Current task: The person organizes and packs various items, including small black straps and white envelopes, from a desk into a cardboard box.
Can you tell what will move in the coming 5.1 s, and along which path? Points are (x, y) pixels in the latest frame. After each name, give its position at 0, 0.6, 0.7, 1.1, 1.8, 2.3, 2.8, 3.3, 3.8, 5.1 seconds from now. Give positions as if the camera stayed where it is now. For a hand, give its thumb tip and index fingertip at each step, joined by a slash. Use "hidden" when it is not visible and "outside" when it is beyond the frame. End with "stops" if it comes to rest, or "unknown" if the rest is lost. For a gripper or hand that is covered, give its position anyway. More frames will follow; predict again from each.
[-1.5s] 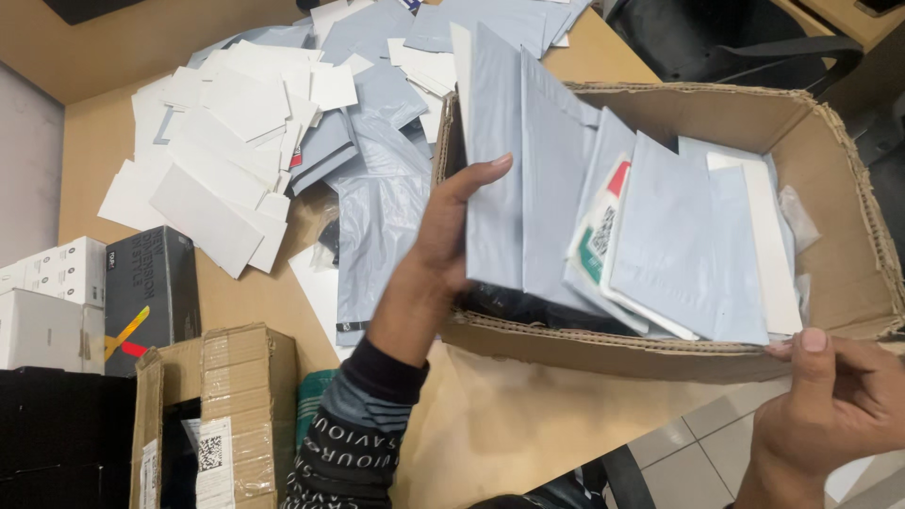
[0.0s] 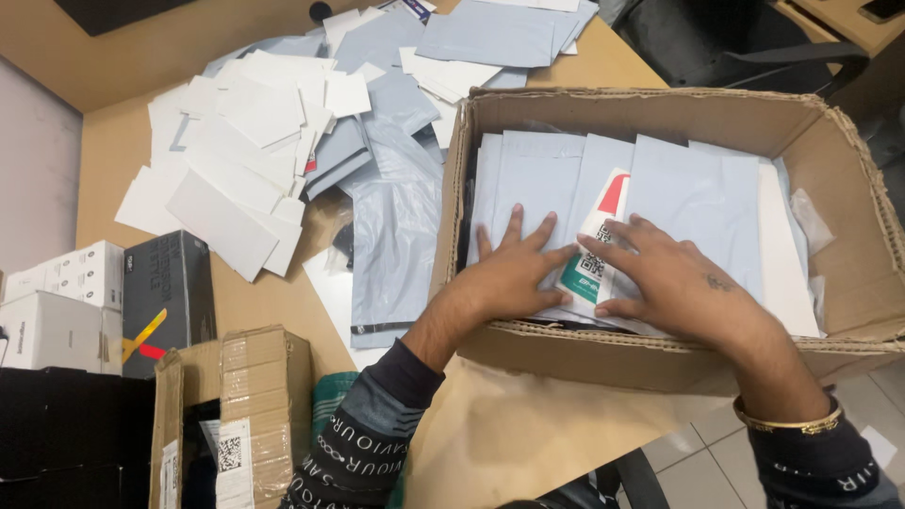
large open cardboard box: (672, 240) (672, 240) (672, 240) (589, 221) (610, 214) stops
stack of grey mailers: (629, 226) (663, 211) stops
grey mailer with black strip: (393, 257) (393, 257) (393, 257) (393, 257) (393, 257) (390, 255) (394, 273) (456, 235) (452, 230) (331, 275)
grey plastic mailer: (397, 148) (397, 148) (397, 148) (397, 148) (397, 148) (397, 148) (397, 148) (397, 148) (397, 148) (369, 198)
small bagged black strap: (342, 243) (342, 243) (342, 243) (342, 243) (342, 243) (342, 243) (342, 243) (372, 238) hidden hidden
long white envelope: (332, 290) (332, 290) (332, 290) (332, 290) (332, 290) (332, 290) (409, 364) (405, 310) stops
left hand: (568, 300)/(577, 244) (374, 315)/(355, 295) (377, 315)/(356, 295) (398, 313)/(375, 294) (382, 307)/(339, 291) (377, 305)/(337, 288) (384, 301)/(353, 286) (376, 258)/(333, 227) (378, 250)/(354, 227) (332, 299)/(335, 283)
right hand: (595, 312)/(579, 238) (396, 345)/(391, 339) (395, 341)/(392, 332) (438, 306)/(459, 303) (664, 448)/(689, 441) (410, 287)/(449, 240) (400, 288)/(432, 248) (480, 248)/(475, 235) (479, 244)/(475, 228) (410, 233)/(428, 209)

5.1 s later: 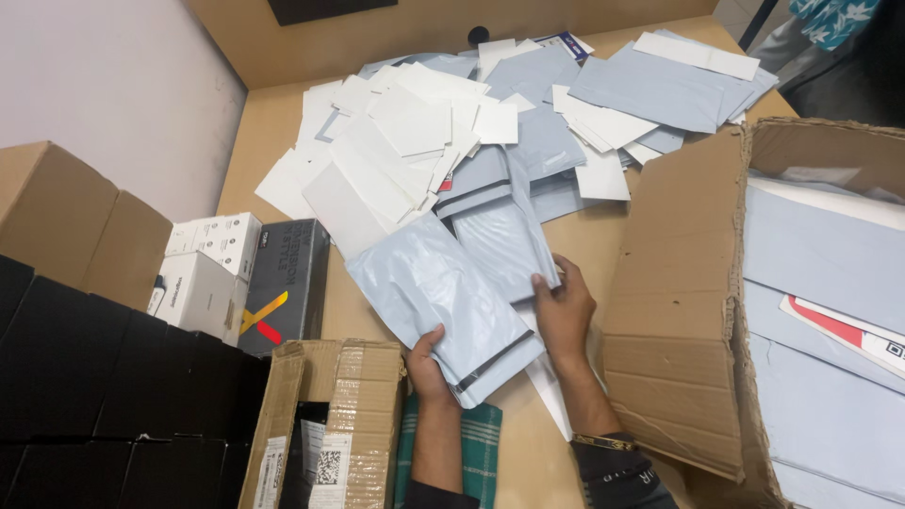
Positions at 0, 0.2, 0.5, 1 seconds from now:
grey plastic mailer: (503, 238) (539, 240) (585, 238) (440, 305)
right hand: (533, 280)/(555, 259) (590, 279)/(598, 262) (621, 310)/(630, 286) (535, 263)/(553, 252)

